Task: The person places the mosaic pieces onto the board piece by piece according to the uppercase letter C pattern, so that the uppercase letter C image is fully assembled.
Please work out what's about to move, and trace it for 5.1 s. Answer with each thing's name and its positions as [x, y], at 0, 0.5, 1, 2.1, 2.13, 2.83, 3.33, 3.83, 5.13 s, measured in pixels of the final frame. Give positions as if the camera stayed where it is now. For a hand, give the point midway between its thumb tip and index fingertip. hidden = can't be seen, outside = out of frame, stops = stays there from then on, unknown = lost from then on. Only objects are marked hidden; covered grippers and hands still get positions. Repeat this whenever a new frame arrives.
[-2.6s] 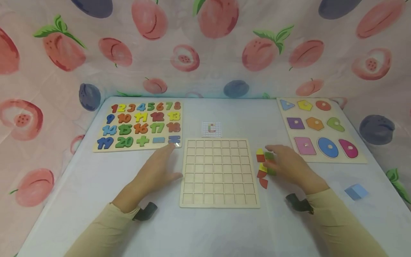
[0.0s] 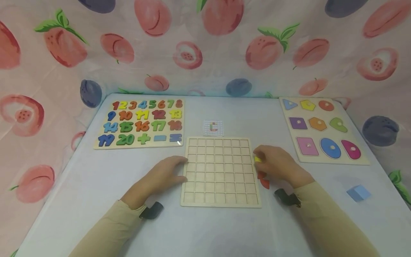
yellow quarter-circle mosaic piece: [258, 159] [242, 151] [233, 149] [227, 150] stops
right hand: [257, 158] [242, 150] [232, 148] [227, 147] [226, 147] [227, 149] [241, 146] [260, 152] [263, 159]

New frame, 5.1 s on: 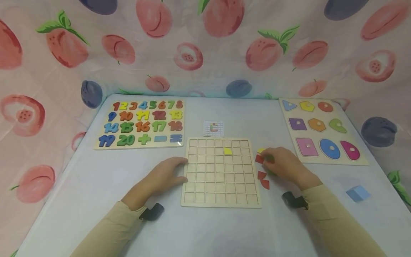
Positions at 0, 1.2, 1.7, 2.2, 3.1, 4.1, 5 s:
red square mosaic piece: [259, 158] [259, 158] [255, 156] [248, 154] [229, 151] [221, 151] [219, 150]
right hand: [263, 160] [261, 158] [257, 155] [249, 153] [231, 149] [222, 148] [220, 148]

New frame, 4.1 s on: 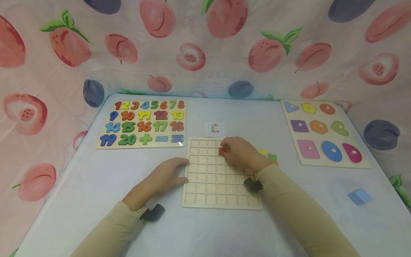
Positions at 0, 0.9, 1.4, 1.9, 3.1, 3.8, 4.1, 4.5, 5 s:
right hand: [223, 149] [222, 149] [221, 149] [222, 150] [261, 145] [264, 150] [264, 150] [263, 150] [260, 150]

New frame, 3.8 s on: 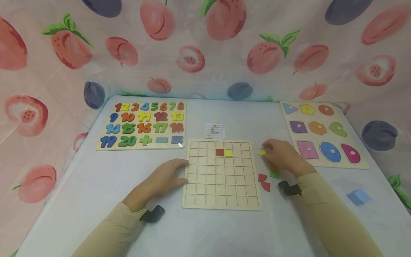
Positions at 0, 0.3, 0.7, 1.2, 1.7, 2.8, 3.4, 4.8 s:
yellow quarter-circle mosaic piece: [262, 153] [262, 152] [260, 153] [259, 152] [250, 149] [222, 149] [216, 151] [211, 152]
right hand: [263, 151] [263, 151] [262, 151] [259, 151] [252, 147] [224, 147] [216, 149] [212, 151]

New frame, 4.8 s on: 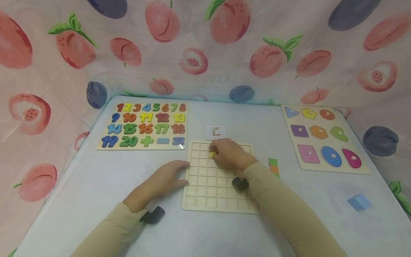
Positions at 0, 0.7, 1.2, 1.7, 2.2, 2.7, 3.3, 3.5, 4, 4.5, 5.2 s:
green square mosaic piece: [273, 162] [273, 162] [273, 162] [273, 162] [273, 162] [273, 162] [272, 161] [270, 160] [261, 158] stops
right hand: [213, 153] [215, 153] [222, 151] [247, 154] [261, 162] [270, 164] [272, 164] [270, 163] [263, 160] [265, 158] [261, 155]

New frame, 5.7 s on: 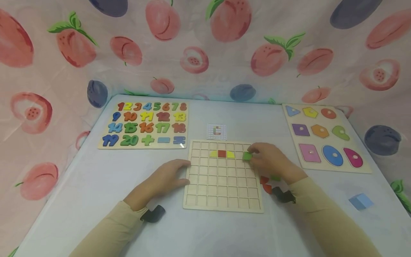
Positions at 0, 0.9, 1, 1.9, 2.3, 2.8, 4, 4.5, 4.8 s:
green square mosaic piece: [247, 156] [222, 161] [219, 161] [213, 161] stops
right hand: [249, 155] [223, 159] [220, 159] [216, 158] [216, 158] [214, 157] [245, 160] [265, 164] [272, 167]

